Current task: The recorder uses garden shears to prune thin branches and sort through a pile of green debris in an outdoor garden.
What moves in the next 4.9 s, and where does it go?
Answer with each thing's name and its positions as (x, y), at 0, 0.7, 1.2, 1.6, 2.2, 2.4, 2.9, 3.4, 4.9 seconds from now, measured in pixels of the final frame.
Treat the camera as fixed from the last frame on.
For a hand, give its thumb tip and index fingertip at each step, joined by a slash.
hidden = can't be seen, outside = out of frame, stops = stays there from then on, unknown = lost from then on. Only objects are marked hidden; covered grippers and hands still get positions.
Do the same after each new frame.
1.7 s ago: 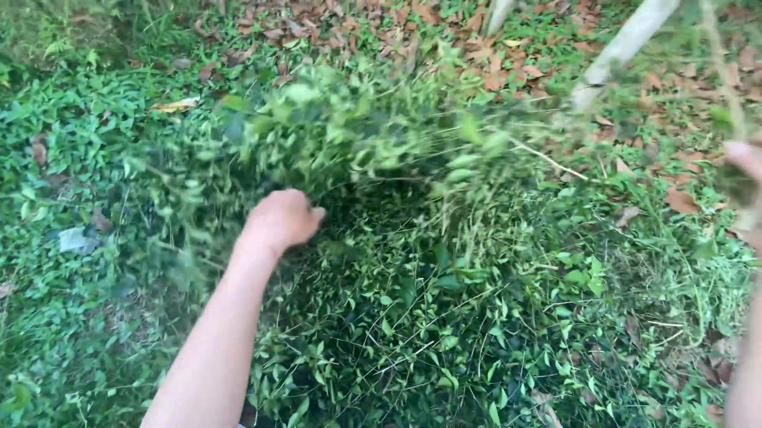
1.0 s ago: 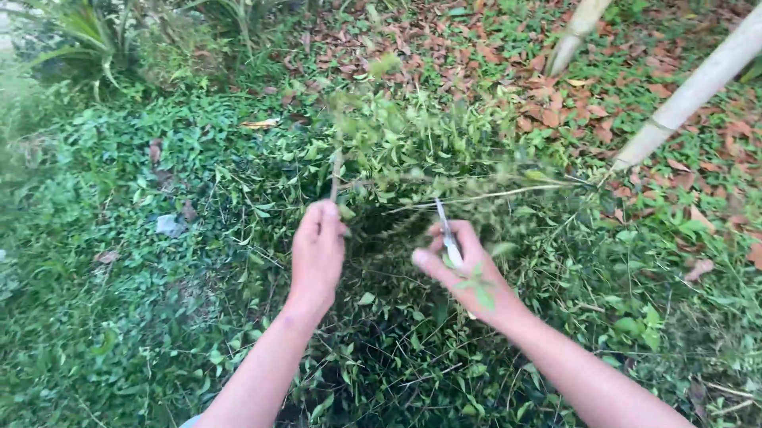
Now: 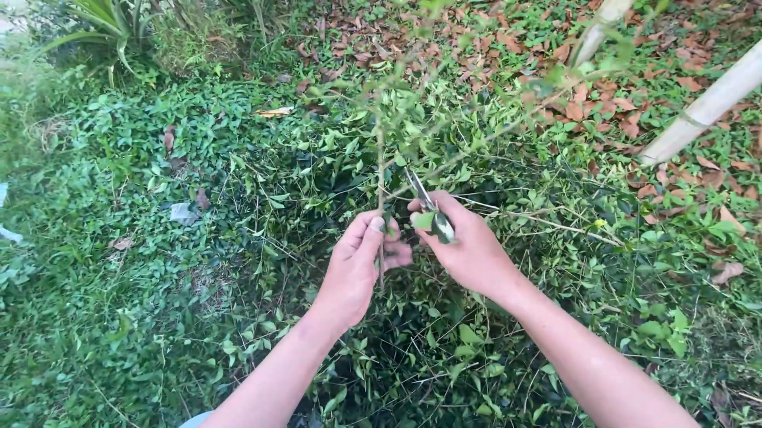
white-handled garden shears: (433, 212) (456, 180) (477, 166) (489, 165) (435, 231) (446, 214) (598, 171) (556, 204) outside
thin leafy branch: (381, 178) (400, 172) (404, 178) (396, 183) (392, 166) (398, 174) (262, 184) (260, 180) hidden
left hand: (375, 222)/(392, 224) (387, 231)/(401, 238) (385, 236)/(399, 243) (386, 238)/(399, 245) (384, 232)/(392, 231) (387, 236)/(393, 236) (273, 193)/(283, 191) (273, 191)/(285, 195) (706, 382)/(720, 389)
right hand: (417, 227)/(413, 209) (433, 193)/(440, 189) (459, 181)/(459, 176) (462, 173)/(474, 175) (428, 254)/(438, 227) (453, 229)/(460, 201) (567, 196)/(573, 184) (570, 225)/(575, 207) outside

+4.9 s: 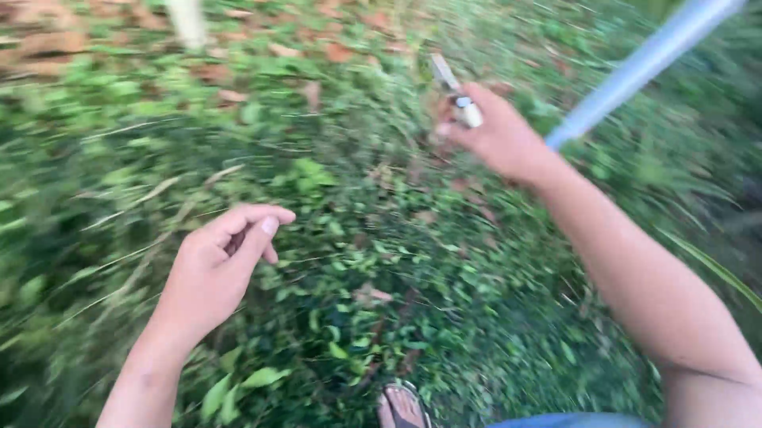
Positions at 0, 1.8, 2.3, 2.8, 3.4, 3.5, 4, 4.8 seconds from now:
white-handled garden shears: (460, 101) (118, 351) outside (63, 76) (78, 260) (81, 287) (90, 404) outside
bundle of leafy green cuttings: (131, 297) outside outside hidden outside stops
right hand: (440, 135)/(445, 118) (90, 354)/(90, 352) outside outside (325, 129)/(331, 133) (327, 117)/(334, 112) (115, 400)/(91, 401) (1, 341)/outside

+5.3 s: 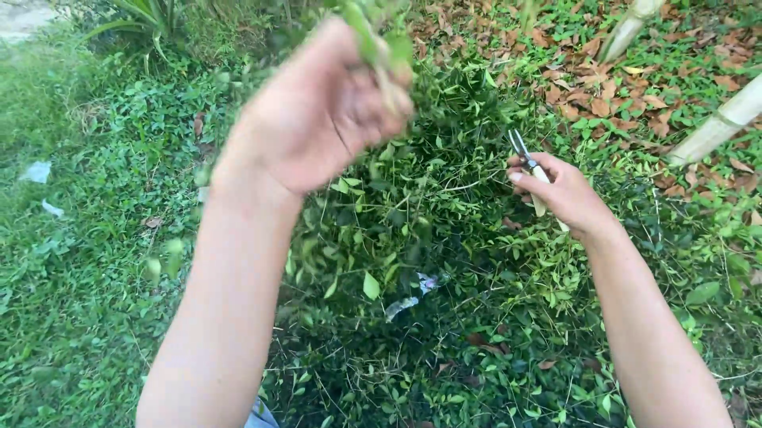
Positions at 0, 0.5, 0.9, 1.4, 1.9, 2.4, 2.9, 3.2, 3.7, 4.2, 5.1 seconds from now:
white-handled garden shears: (533, 170) (507, 179) (576, 132) (540, 154) (500, 166) (450, 208) (464, 203) (451, 211) (516, 156) (441, 201) (468, 173)
slender leafy twig: (379, 59) (431, 182) (339, 20) outside (352, 143) (402, 176) (400, 192) (410, 206) (270, 19) (377, 159) (422, 174)
left hand: (371, 36)/(385, 49) (419, 228)/(433, 226) (355, 118)/(383, 98) outside (356, 183)/(361, 185) (415, 223)/(414, 223) (414, 240)/(412, 240) (416, 260)/(412, 260) (291, 108)/(304, 108) (386, 227)/(395, 227) (409, 250)/(416, 255)
right hand: (512, 179)/(510, 167) (489, 190)/(480, 178) (565, 128)/(558, 116) (527, 149)/(521, 142) (486, 166)/(478, 159) (436, 216)/(438, 217) (448, 209)/(454, 207) (440, 217)/(449, 214) (498, 158)/(492, 164) (422, 208)/(430, 218) (454, 172)/(450, 179)

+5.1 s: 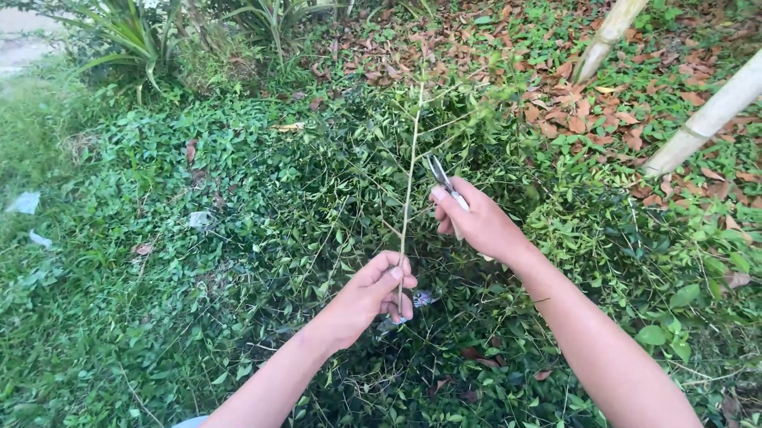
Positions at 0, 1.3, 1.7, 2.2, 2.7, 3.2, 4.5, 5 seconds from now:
white-handled garden shears: (451, 194) (490, 187) (494, 200) (542, 154) (450, 202) (531, 166) (378, 209) (391, 209)
slender leafy twig: (408, 196) (436, 202) (448, 224) (298, 164) (331, 177) (357, 189) (319, 178) (343, 174)
forked leafy branch: hidden hidden hidden hidden (422, 181) (510, 155) (355, 157) (369, 196)
left hand: (399, 268)/(406, 273) (401, 280)/(405, 287) (395, 292)/(401, 298) (327, 225)/(332, 222) (361, 236)/(362, 228) (389, 229)/(396, 226) (359, 219)/(358, 225) (365, 210)/(368, 224)
right hand: (437, 193)/(435, 200) (477, 195)/(479, 196) (479, 209)/(486, 192) (523, 150)/(526, 156) (447, 188)/(451, 187) (528, 174)/(527, 162) (373, 213)/(364, 184) (390, 220)/(380, 197)

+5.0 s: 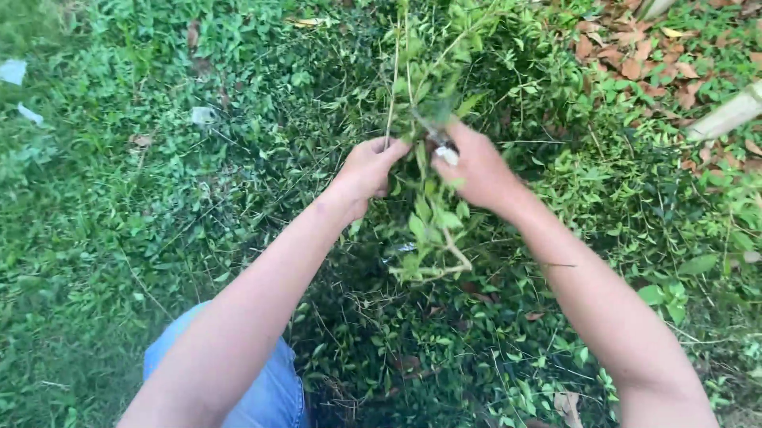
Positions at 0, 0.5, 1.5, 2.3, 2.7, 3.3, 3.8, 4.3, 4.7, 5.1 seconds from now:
white-handled garden shears: (439, 143) (468, 166) (445, 218) (449, 213) (447, 217) (442, 198) (468, 210) (436, 173) (437, 184) (445, 199)
slender leafy twig: (392, 95) (353, 76) (245, 23) (250, 29) (247, 31) (262, 40) (255, 25) (340, 75) (366, 141) (330, 143)
forked leafy branch: (417, 125) (337, 58) (309, 68) (312, 71) (310, 73) (323, 75) (316, 59) (383, 75) (394, 112) (363, 117)
left hand: (408, 140)/(408, 156) (319, 36)/(330, 26) (301, 59)/(304, 64) (309, 67)/(314, 72) (309, 70)/(312, 75) (319, 76)/(326, 80) (318, 68)/(326, 70) (383, 115)/(388, 117) (395, 180)/(405, 186) (360, 179)/(372, 184)
right hand: (436, 155)/(430, 127) (445, 171)/(440, 166) (430, 229)/(427, 219) (427, 222)/(428, 210) (432, 225)/(442, 224) (423, 205)/(439, 212) (465, 229)/(459, 225) (415, 189)/(423, 176) (420, 196)/(424, 189) (440, 240)/(439, 228)

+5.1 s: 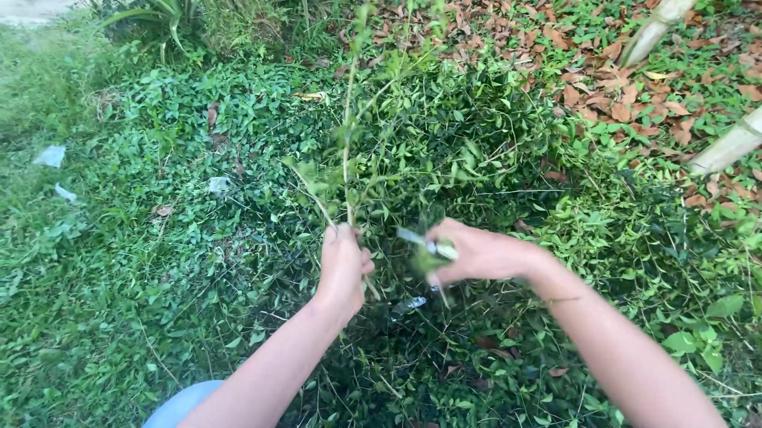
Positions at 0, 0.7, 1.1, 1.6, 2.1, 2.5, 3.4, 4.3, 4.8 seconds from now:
white-handled garden shears: (431, 246) (419, 221) (431, 212) (437, 195) (434, 201) (460, 172) (468, 188) (499, 151) (448, 153)
slender leafy twig: (317, 200) (354, 177) (352, 183) (371, 188) (374, 190) (389, 199) (387, 185) (294, 154) (330, 158)
forked leafy branch: (346, 172) (361, 159) (357, 158) (378, 163) (378, 163) (398, 167) (409, 178) (327, 192) (354, 197)
left hand: (348, 231)/(360, 235) (364, 209)/(369, 215) (362, 212)/(368, 220) (379, 219)/(383, 228) (378, 220)/(383, 230) (388, 234)/(393, 244) (390, 239)/(393, 242) (318, 199)/(333, 210) (343, 202)/(362, 194)
right hand: (429, 289)/(428, 275) (406, 232)/(396, 212) (410, 222)/(417, 223) (413, 201)/(415, 204) (428, 187)/(414, 211) (440, 166)/(438, 199) (445, 193)/(453, 182) (470, 160)/(478, 157) (424, 169)/(432, 150)

